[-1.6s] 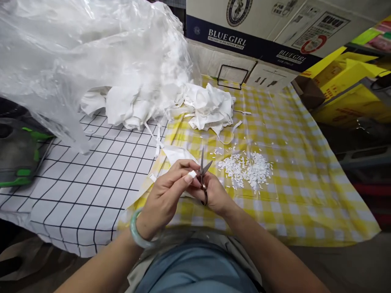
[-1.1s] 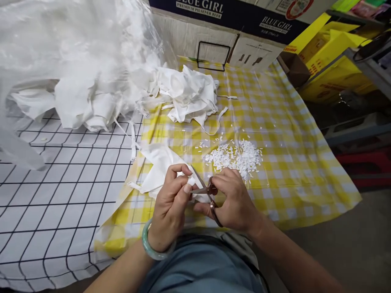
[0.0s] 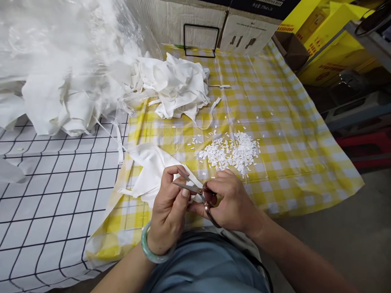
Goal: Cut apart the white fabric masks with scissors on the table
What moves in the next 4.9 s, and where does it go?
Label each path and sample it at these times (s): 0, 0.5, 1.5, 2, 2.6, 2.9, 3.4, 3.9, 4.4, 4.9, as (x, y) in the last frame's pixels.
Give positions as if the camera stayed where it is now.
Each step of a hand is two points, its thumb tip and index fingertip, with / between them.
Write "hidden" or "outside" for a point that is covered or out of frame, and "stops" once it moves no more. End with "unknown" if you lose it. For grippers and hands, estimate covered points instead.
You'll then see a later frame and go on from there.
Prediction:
copper-handled scissors: (202, 192) (227, 183) (145, 166) (193, 175) (199, 186) (200, 186) (221, 184) (189, 199) (203, 28) (117, 120)
white fabric mask: (152, 171) (164, 174) (154, 190) (175, 191) (158, 188) (157, 189) (172, 184) (177, 184) (179, 77) (176, 76)
left hand: (187, 189)/(198, 198) (216, 171)/(220, 185) (110, 201)/(134, 208) (164, 172)/(177, 187) (184, 181)/(191, 198) (187, 181)/(195, 194) (214, 172)/(218, 188) (171, 200)/(172, 186) (148, 92)/(151, 73) (37, 140)/(47, 153)
right hand: (189, 205)/(214, 205) (216, 185)/(239, 196) (127, 181)/(132, 171) (171, 195)/(186, 181) (185, 204)/(208, 195) (187, 200)/(210, 195) (210, 186)/(230, 198) (197, 202)/(193, 189) (193, 50)/(204, 32) (95, 137)/(117, 125)

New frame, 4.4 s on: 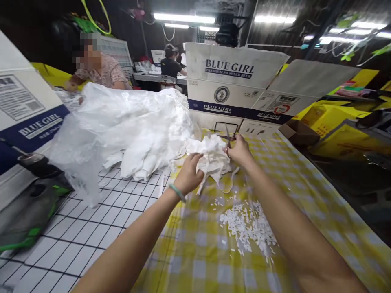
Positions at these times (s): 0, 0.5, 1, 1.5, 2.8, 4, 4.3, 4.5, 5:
copper-handled scissors: (230, 138) (175, 181) (214, 242) (184, 229) (229, 246) (245, 234) (220, 235) (176, 255) (192, 235)
white fabric mask: hidden (128, 170) (166, 269) (166, 277) (184, 259) (213, 251) (202, 246) (206, 234) (189, 261)
left hand: (194, 165)/(199, 156) (138, 188)/(136, 196) (146, 244)/(153, 235) (165, 251)/(170, 260) (218, 232)/(226, 241) (208, 201)/(205, 207) (156, 246)/(154, 241) (157, 259)/(156, 263) (159, 256)/(168, 266)
right hand: (223, 146)/(230, 140) (163, 191)/(173, 183) (204, 246)/(210, 235) (180, 240)/(178, 232) (216, 258)/(236, 262) (227, 235)/(239, 236) (202, 240)/(209, 228) (182, 255)/(176, 250) (177, 236)/(178, 232)

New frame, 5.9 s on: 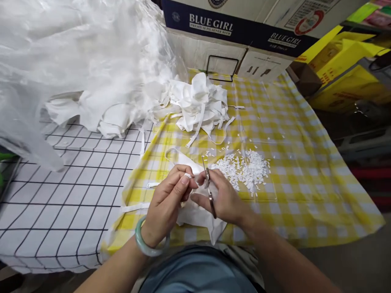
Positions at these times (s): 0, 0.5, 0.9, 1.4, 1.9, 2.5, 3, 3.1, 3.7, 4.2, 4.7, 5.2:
copper-handled scissors: (208, 182) (221, 189) (222, 188) (236, 187) (237, 211) (229, 24) (163, 128) (163, 157) (225, 195) (170, 181) (173, 182) (146, 158)
white fabric mask: (195, 205) (202, 203) (204, 204) (200, 195) (197, 193) (201, 88) (200, 98) stops
white fabric mask: hidden hidden hidden hidden hidden hidden (101, 123) (133, 150) (181, 196) (176, 206) (173, 204) (180, 204)
white fabric mask: hidden hidden hidden hidden hidden hidden hidden hidden (104, 118) (96, 144) (129, 158) (120, 174)
left hand: (189, 177)/(198, 189) (212, 178)/(219, 195) (213, 179)/(222, 194) (234, 175)/(237, 190) (188, 184)/(181, 188) (175, 86)/(184, 70) (123, 145)/(120, 152) (152, 181)/(155, 185) (155, 170)/(158, 172) (110, 234)/(107, 244) (138, 208)/(130, 214) (92, 243)/(109, 246)
right hand: (190, 196)/(197, 187) (210, 205)/(226, 198) (214, 200)/(227, 198) (225, 192)/(242, 200) (223, 216)/(230, 191) (214, 57)/(222, 47) (148, 139)/(164, 133) (142, 164)/(162, 153) (207, 195)/(216, 188) (157, 187)/(165, 180) (163, 190)/(167, 183) (107, 199)/(134, 178)

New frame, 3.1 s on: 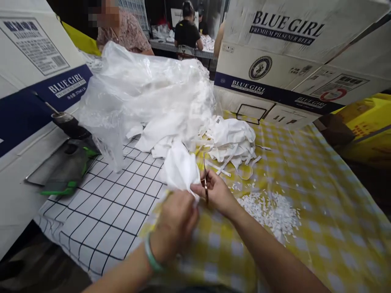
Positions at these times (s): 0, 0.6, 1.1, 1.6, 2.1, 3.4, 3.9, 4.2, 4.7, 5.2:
copper-handled scissors: (205, 183) (255, 235) (204, 205) (207, 208) (213, 185) (264, 230) (266, 231) (269, 234) (287, 224) (349, 243)
white fabric mask: (181, 171) (208, 221) (207, 229) (205, 226) (214, 241) stops
white fabric mask: hidden (168, 144) (165, 163) (170, 176) (175, 190) (210, 196) (213, 196) (216, 195) (217, 206) (217, 210)
left hand: (192, 201)/(194, 206) (190, 192)/(192, 194) (167, 240)/(167, 247) (172, 224)/(164, 228) (168, 240)/(169, 249) (259, 217)/(259, 230) (262, 217)/(266, 230) (270, 218)/(271, 232) (217, 207)/(225, 212) (171, 200)/(168, 207)
right hand: (192, 185)/(203, 179) (236, 230)/(246, 225) (194, 209)/(200, 203) (198, 213)/(201, 207) (186, 208)/(198, 197) (253, 239)/(273, 246) (254, 237)/(274, 248) (259, 234)/(280, 254) (259, 225)/(257, 220) (281, 228)/(282, 227)

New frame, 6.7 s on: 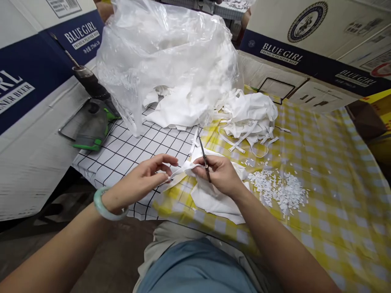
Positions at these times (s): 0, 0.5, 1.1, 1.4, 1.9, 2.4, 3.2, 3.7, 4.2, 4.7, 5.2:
copper-handled scissors: (206, 163) (226, 154) (249, 177) (273, 190) (274, 191) (270, 198) (268, 197) (278, 205) (264, 181) (241, 176) (221, 171)
white fabric mask: (211, 169) (212, 170) (223, 178) (219, 173) (218, 174) (217, 175) (217, 173) (222, 173) (225, 176) (242, 138) (256, 109)
left hand: (174, 174)/(179, 167) (196, 176)/(198, 182) (232, 166)/(235, 176) (265, 186)/(261, 202) (267, 178)/(267, 190) (266, 182)/(268, 193) (266, 183)/(267, 196) (280, 188)/(283, 199) (270, 148)/(274, 161) (238, 78)/(245, 84) (209, 156)/(207, 163)
right hand: (190, 170)/(191, 169) (211, 165)/(215, 168) (233, 183)/(238, 187) (269, 197)/(259, 211) (263, 203)/(276, 206) (262, 210)/(283, 217) (260, 209)/(281, 215) (271, 209)/(288, 226) (247, 183)/(257, 168) unknown

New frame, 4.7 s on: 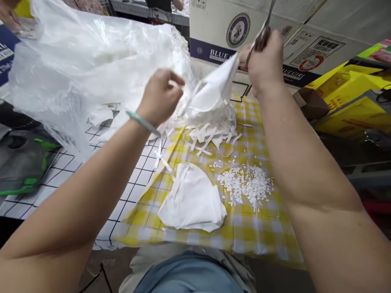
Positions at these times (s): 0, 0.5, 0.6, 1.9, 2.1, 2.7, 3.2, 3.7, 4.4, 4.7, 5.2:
copper-handled scissors: (200, 186) (181, 186) (177, 182) (184, 196) (189, 189) (195, 174) (214, 183) (231, 211) (232, 210) (236, 211) (261, 206)
white fabric mask: (192, 199) (185, 212) (182, 211) (190, 178) (187, 178) (189, 203) (192, 201) (197, 189) (201, 187) (203, 187) (211, 194)
white fabric mask: (203, 145) (214, 111) stops
left hand: (170, 91)/(185, 93) (153, 178)/(154, 184) (155, 189)/(156, 190) (170, 193)/(174, 190) (171, 195)/(172, 197) (176, 208)/(179, 223) (190, 178)/(194, 189) (224, 197)/(223, 212) (227, 200)/(231, 210) (231, 200)/(234, 211) (225, 177)/(225, 188)

